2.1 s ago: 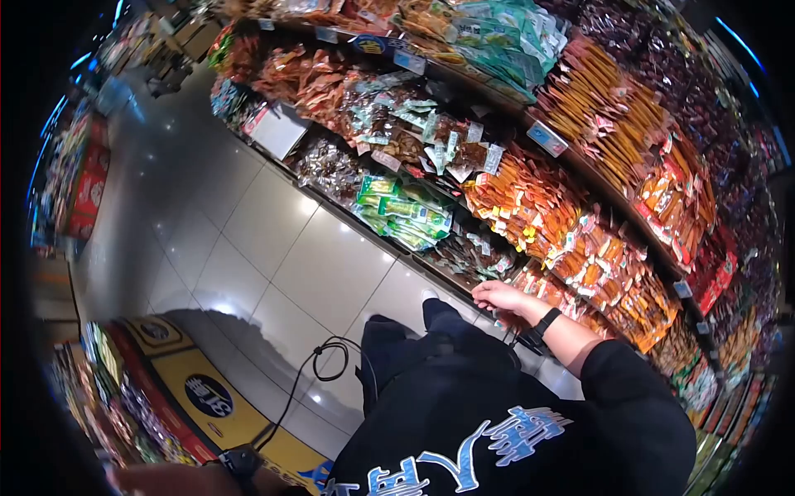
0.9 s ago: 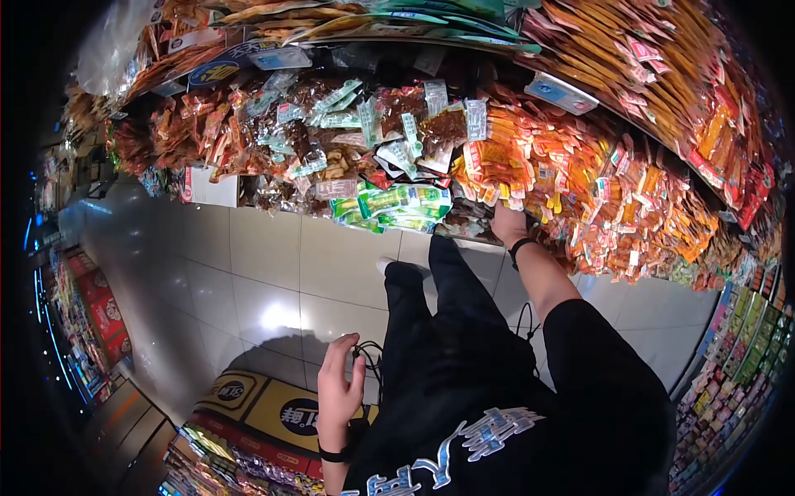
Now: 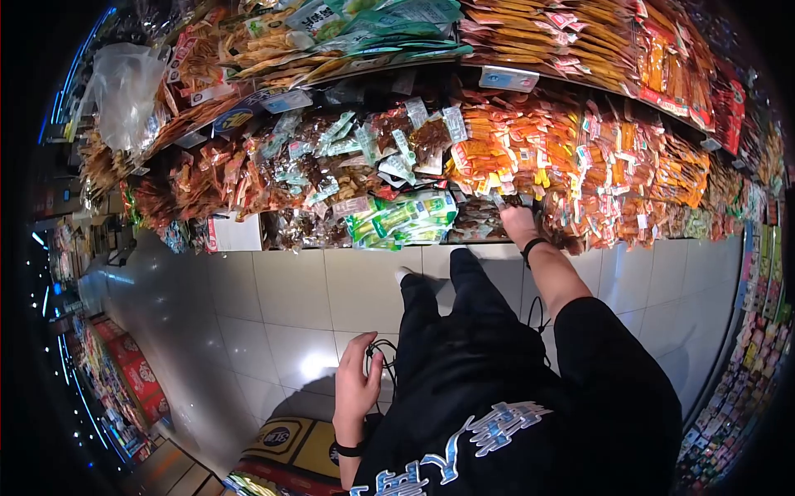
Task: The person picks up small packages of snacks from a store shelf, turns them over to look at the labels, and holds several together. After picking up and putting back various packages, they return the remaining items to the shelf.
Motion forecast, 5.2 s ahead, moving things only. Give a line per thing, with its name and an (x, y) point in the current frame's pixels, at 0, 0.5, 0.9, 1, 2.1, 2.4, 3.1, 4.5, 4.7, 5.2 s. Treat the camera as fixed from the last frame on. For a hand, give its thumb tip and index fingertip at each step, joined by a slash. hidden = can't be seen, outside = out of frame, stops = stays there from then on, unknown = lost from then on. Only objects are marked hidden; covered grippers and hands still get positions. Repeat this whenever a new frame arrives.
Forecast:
bunch of clear brown dried tofu snack packets: hidden (476, 215) (475, 219) (471, 225) (512, 275) (511, 272) (481, 264) (518, 352) (524, 349) (496, 351)
clear brown dried tofu snack packet: hidden hidden hidden hidden hidden hidden hidden (603, 319) (609, 313) (623, 318)
left hand: (379, 353)/(374, 338) (322, 377)/(319, 362) (327, 378)/(326, 362) (329, 377)/(327, 360) (532, 301)/(520, 254) (533, 303)/(524, 264) (503, 292)/(486, 262) (532, 376)/(519, 317) (533, 377)/(518, 319) (493, 379)/(476, 332)
right hand: (505, 213)/(505, 211) (496, 218)/(493, 211) (493, 230)/(483, 218) (491, 239)/(480, 226) (562, 264)/(577, 274) (563, 269)/(567, 211) (547, 334)/(556, 298) (615, 317)/(621, 312) (625, 311)/(629, 305) (639, 310)/(645, 315)

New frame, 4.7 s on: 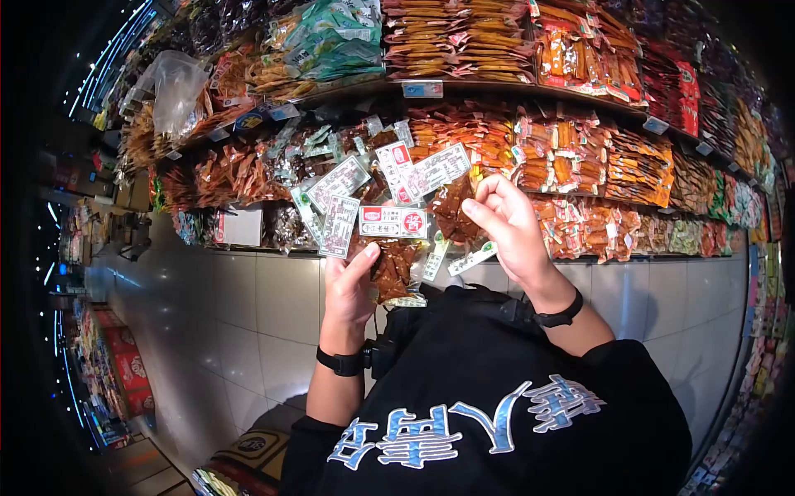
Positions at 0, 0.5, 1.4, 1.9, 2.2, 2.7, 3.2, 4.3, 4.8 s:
bunch of clear brown dried tofu snack packets: (373, 227) (364, 242) (336, 285) (255, 376) (249, 402) (261, 425) (267, 429) (352, 430) (423, 446)
clear brown dried tofu snack packet: (452, 206) (471, 213) (433, 279) (308, 388) (294, 427) (305, 457) (322, 464) (493, 478) (582, 474)
left hand: (377, 248)/(372, 208) (357, 260)/(352, 227) (332, 307)/(329, 269) (255, 391)/(253, 366) (247, 415)/(247, 391) (261, 440)/(259, 413) (267, 444)/(264, 417) (348, 448)/(346, 419) (420, 464)/(417, 438)
right hand: (469, 205)/(477, 203) (489, 206)/(503, 215) (450, 285)/(468, 281) (319, 392)/(331, 390) (301, 432)/(313, 432) (314, 460)/(322, 461) (333, 468)/(327, 457) (520, 470)/(458, 460) (616, 462)/(555, 462)

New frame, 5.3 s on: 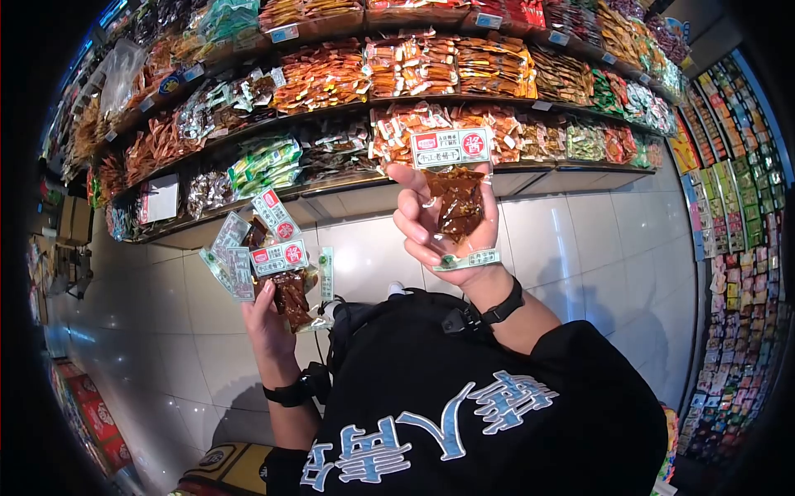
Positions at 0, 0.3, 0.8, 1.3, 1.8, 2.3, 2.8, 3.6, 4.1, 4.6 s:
bunch of clear brown dried tofu snack packets: (271, 262) (282, 256) (289, 268) (283, 266) (287, 258) (285, 259) (283, 262) (325, 267) (338, 271) (353, 272)
clear brown dried tofu snack packet: (456, 198) (470, 198) (467, 209) (457, 209) (471, 204) (470, 206) (415, 242) (408, 263) (411, 275) (414, 274)
left hand: (269, 283)/(267, 257) (281, 277)/(279, 253) (289, 289)/(288, 265) (280, 288)/(277, 260) (285, 277)/(282, 252) (283, 280)/(280, 257) (279, 282)/(273, 252) (324, 287)/(317, 253) (348, 302)/(336, 260) (372, 300)/(356, 256)
right hand: (494, 164)/(391, 170) (506, 165)/(404, 164) (500, 173)/(403, 177) (487, 170)/(394, 182) (513, 169)/(404, 173) (506, 170)/(409, 181) (411, 207)/(395, 192) (421, 209)/(398, 214) (421, 217)/(416, 247) (425, 217)/(400, 226)

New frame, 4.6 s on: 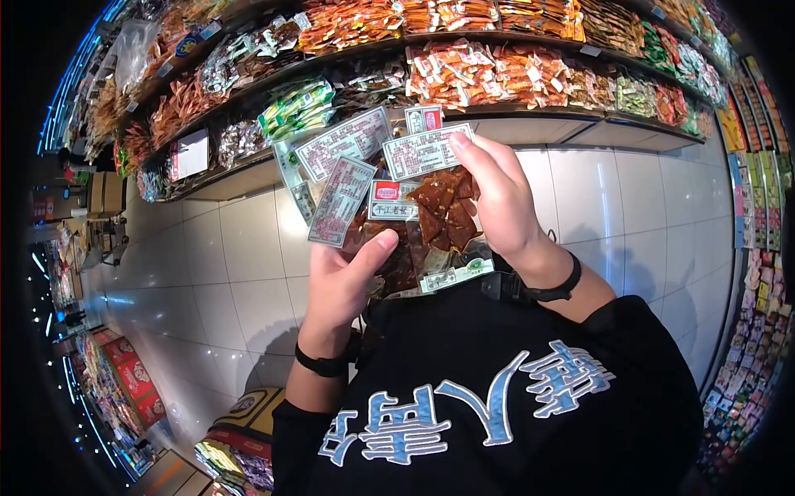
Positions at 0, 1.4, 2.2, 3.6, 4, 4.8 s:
bunch of clear brown dried tofu snack packets: (370, 205) (360, 187) (347, 194) (241, 200) (178, 200) (188, 124)
clear brown dried tofu snack packet: (442, 208) (417, 194) (402, 199) (269, 200) (221, 177) (203, 100)
left hand: (390, 238)/(375, 186) (380, 213)/(369, 168) (366, 217)/(361, 171) (251, 219)/(252, 183) (179, 209)/(182, 187) (179, 138)/(185, 133)
right hand: (457, 140)/(426, 150) (422, 152)/(398, 144) (410, 159)/(386, 150) (263, 178)/(260, 158) (215, 164)/(217, 147) (201, 93)/(203, 85)

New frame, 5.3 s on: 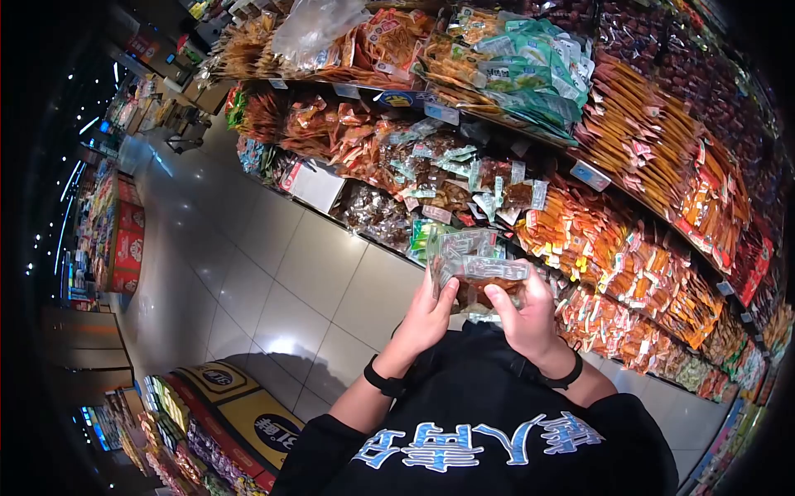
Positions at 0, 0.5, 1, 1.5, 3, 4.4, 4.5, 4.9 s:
bunch of clear brown dried tofu snack packets: (460, 263) (421, 201) (381, 141) (377, 127) (511, 222) (409, 173) (399, 164) (372, 144)
clear brown dried tofu snack packet: (489, 290) (431, 201) (387, 154) (343, 189) (517, 322) (428, 194) (417, 180) (493, 180)
left hand: (453, 282)/(444, 253) (404, 203)/(421, 197) (364, 134)/(388, 138) (357, 110)/(384, 118) (487, 195)/(522, 202) (394, 171)/(398, 170) (382, 162)/(387, 157) (355, 137)/(358, 132)
right hand: (490, 286)/(495, 270) (439, 197)/(428, 188) (400, 151)/(399, 138) (349, 199)/(356, 190) (521, 337)/(525, 317) (432, 192)/(432, 186) (424, 175)/(424, 174) (507, 185)/(503, 183)

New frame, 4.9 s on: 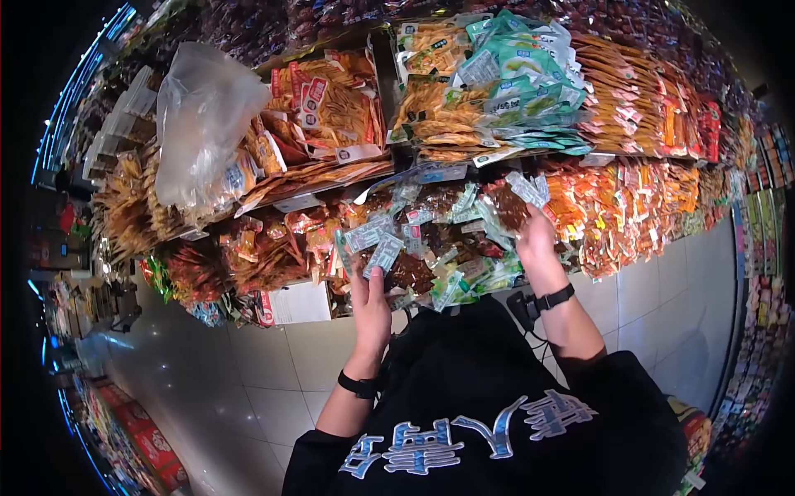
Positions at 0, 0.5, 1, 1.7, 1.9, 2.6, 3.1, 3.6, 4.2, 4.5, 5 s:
bunch of clear brown dried tofu snack packets: (395, 260) (375, 256) (377, 259) (383, 280) (393, 283) (446, 315) (395, 314) (385, 276) (417, 262) (466, 284) (541, 323)
clear brown dried tofu snack packet: (509, 207) (520, 199) (526, 203) (538, 204) (546, 209) (539, 201) (500, 184) (508, 198) hidden hidden hidden
clear brown dried tofu snack packet: hidden hidden hidden hidden hidden hidden hidden (402, 292) (483, 265) (562, 260) (615, 290)
left hand: (376, 268)/(359, 252) (351, 260)/(344, 246) (350, 262)/(344, 242) (361, 288)/(344, 263) (368, 292)/(352, 267) (427, 326)/(412, 310) (373, 325)/(364, 309) (364, 276)/(353, 252) (406, 271)/(405, 249) (454, 298)/(449, 275) (533, 336)/(528, 317)
right hand: (525, 205)/(520, 205) (502, 198)/(499, 201) (501, 232)/(508, 225) (534, 237)/(544, 219) (555, 228)/(558, 216) (563, 204)/(557, 204) (476, 177)/(480, 173) (485, 225)/(483, 222) (499, 271)/(505, 271) (577, 264)/(580, 262) (629, 287)/(625, 289)

